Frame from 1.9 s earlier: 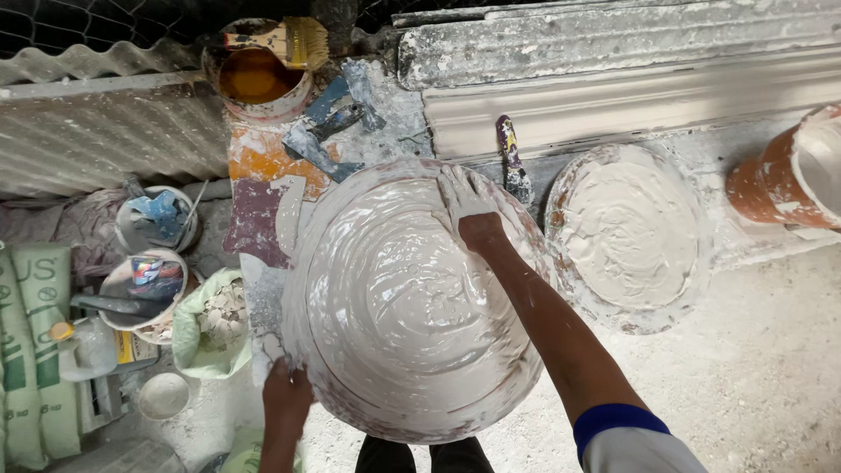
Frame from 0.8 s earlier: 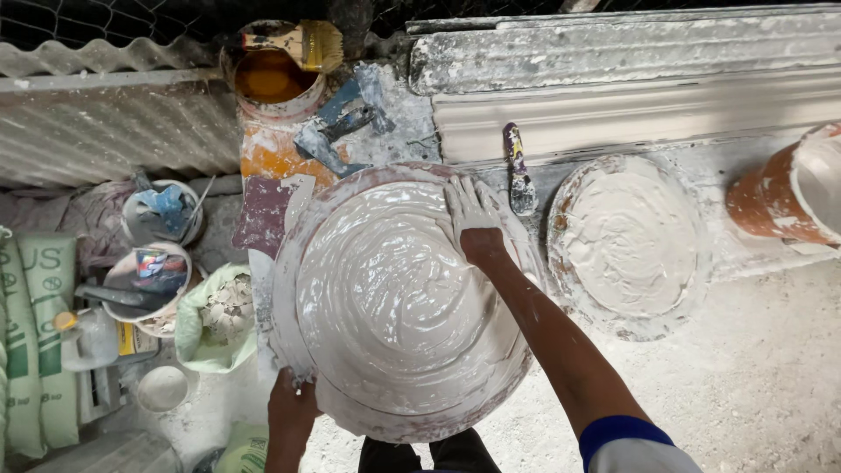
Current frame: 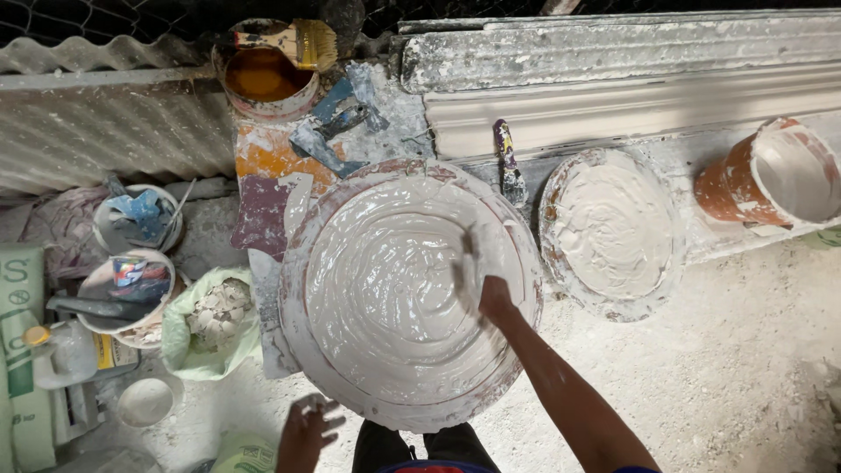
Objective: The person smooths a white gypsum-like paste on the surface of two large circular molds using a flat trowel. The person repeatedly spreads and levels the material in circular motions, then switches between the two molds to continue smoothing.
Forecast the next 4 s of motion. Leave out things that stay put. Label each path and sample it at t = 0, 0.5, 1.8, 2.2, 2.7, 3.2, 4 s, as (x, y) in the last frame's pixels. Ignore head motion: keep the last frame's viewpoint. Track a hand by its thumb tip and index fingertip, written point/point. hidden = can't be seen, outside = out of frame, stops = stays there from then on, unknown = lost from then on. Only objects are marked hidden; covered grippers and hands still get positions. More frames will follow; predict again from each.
left hand: (323, 402)/(322, 398) (322, 400)/(320, 381) (328, 406)/(308, 394) (406, 427)/(385, 409) stops
right hand: (462, 263)/(474, 235) (405, 270)/(403, 238) (417, 272)/(412, 286) (436, 315)/(412, 290) (371, 365)/(343, 343) (302, 322)/(294, 314) (361, 379)/(326, 355)

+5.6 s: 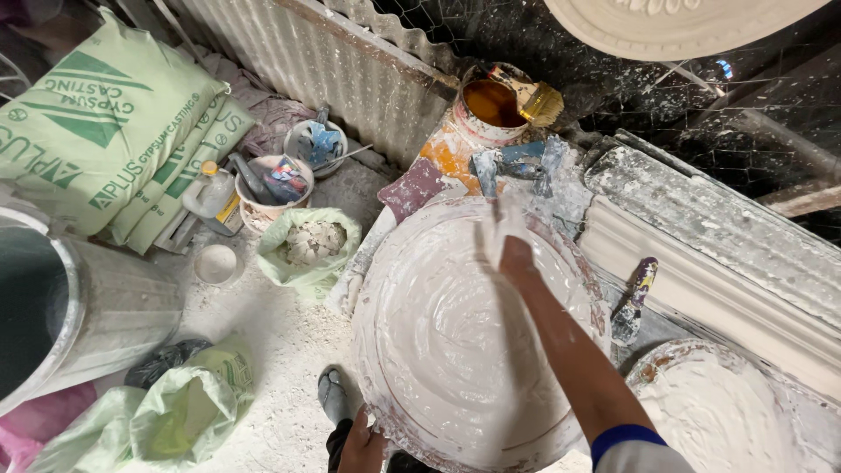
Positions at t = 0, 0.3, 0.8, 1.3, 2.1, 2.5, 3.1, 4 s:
left hand: (381, 427)/(373, 400) (381, 427)/(371, 399) (372, 428)/(368, 394) (369, 426)/(366, 395) (372, 417)/(375, 412) (365, 410)/(377, 407) (355, 407)/(354, 418) (357, 392)/(364, 400)
right hand: (494, 209)/(498, 201) (432, 235)/(461, 200) (539, 275)/(584, 263) (606, 220)/(592, 230) (570, 323)/(623, 332) (561, 295)/(613, 309) (563, 320)/(610, 340) (587, 382)/(574, 400)

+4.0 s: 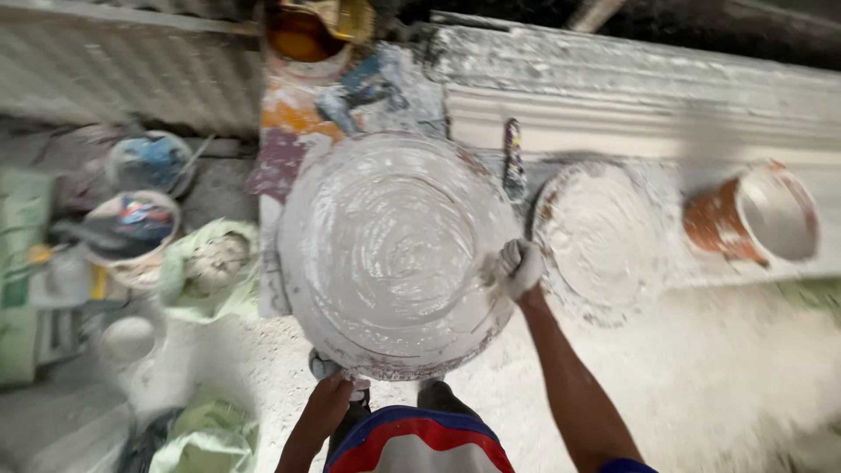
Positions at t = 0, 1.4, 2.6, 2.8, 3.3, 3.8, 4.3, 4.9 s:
left hand: (351, 380)/(361, 382) (368, 441)/(347, 439) (382, 402)/(351, 396) (384, 405)/(352, 396) (386, 400)/(354, 393) (376, 397)/(349, 383) (367, 441)/(346, 432) (363, 429)/(342, 419)
right hand: (521, 246)/(519, 266) (452, 270)/(436, 257) (407, 310)/(400, 281) (380, 330)/(365, 298) (342, 388)/(307, 358) (345, 400)/(301, 376) (346, 420)/(301, 402) (281, 352)/(263, 320)

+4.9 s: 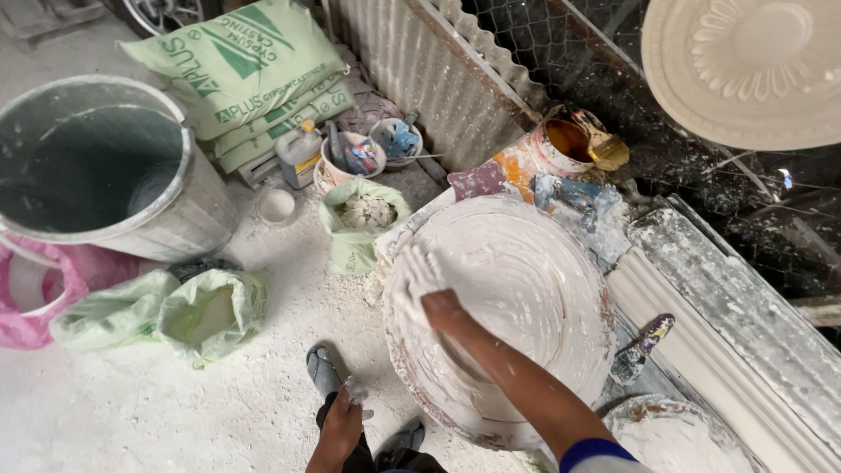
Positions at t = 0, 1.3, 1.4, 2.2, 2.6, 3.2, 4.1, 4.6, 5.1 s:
left hand: (356, 404)/(351, 379) (348, 392)/(341, 370) (350, 392)/(341, 372) (355, 396)/(349, 373) (352, 398)/(345, 376) (349, 399)/(346, 375) (353, 354)/(360, 330) (351, 376)/(344, 351) (358, 348)/(350, 325)
right hand: (396, 288)/(407, 261) (457, 301)/(468, 282) (451, 314)/(457, 297) (448, 310)/(447, 324) (442, 357)/(455, 326) (397, 329)/(397, 326) (592, 372)/(563, 377) (613, 320)/(606, 331) (536, 323)/(562, 331)

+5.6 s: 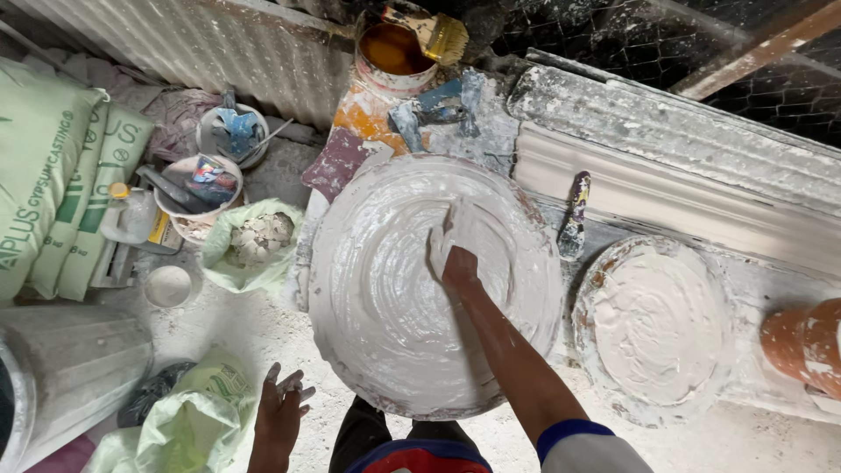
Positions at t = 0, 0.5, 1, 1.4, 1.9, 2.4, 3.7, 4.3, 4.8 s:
left hand: (293, 383)/(277, 366) (297, 369)/(281, 351) (305, 374)/(286, 356) (323, 380)/(302, 361) (365, 420)/(341, 402) (374, 413)/(358, 390) (341, 412)/(318, 391) (342, 404)/(318, 386) (345, 414)/(320, 398)
right hand: (433, 228)/(454, 204) (400, 247)/(407, 217) (419, 363)/(398, 337) (471, 257)/(466, 268) (444, 342)/(419, 313) (364, 281)/(355, 260) (383, 291)/(366, 275) (492, 301)/(479, 317) (471, 363)/(473, 337)

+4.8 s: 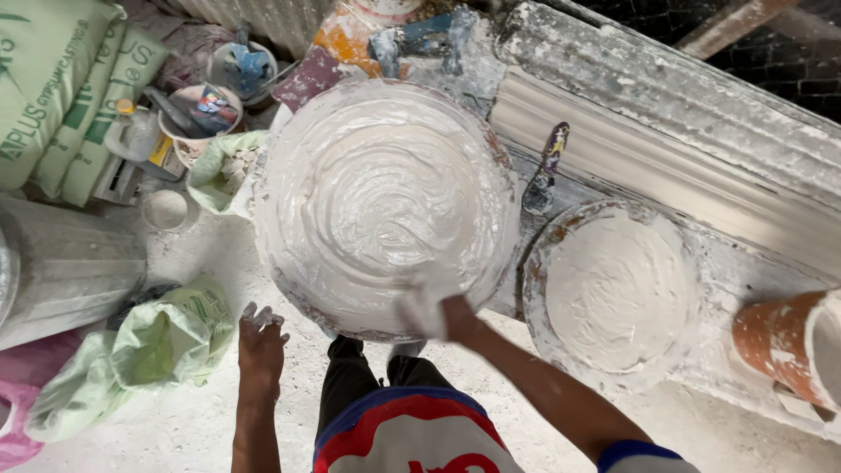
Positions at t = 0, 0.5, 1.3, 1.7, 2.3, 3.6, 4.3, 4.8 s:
purple flat plastic scraper: (310, 80) (310, 80) (310, 80) (310, 80) (304, 66) (414, 207) (421, 172) (343, 222)
left hand: (275, 320)/(256, 304) (276, 324)/(255, 307) (233, 235)/(212, 216) (298, 95)/(284, 73) (280, 88)/(299, 60) (354, 198)/(385, 189) (396, 202)/(406, 199) (343, 250)/(339, 228)
right hand: (405, 291)/(417, 272) (453, 270)/(476, 226) (523, 144)/(522, 153) (525, 191)/(509, 195) (463, 173)/(439, 154) (409, 211)/(404, 199) (662, 301)/(635, 327) (623, 216)/(613, 243)

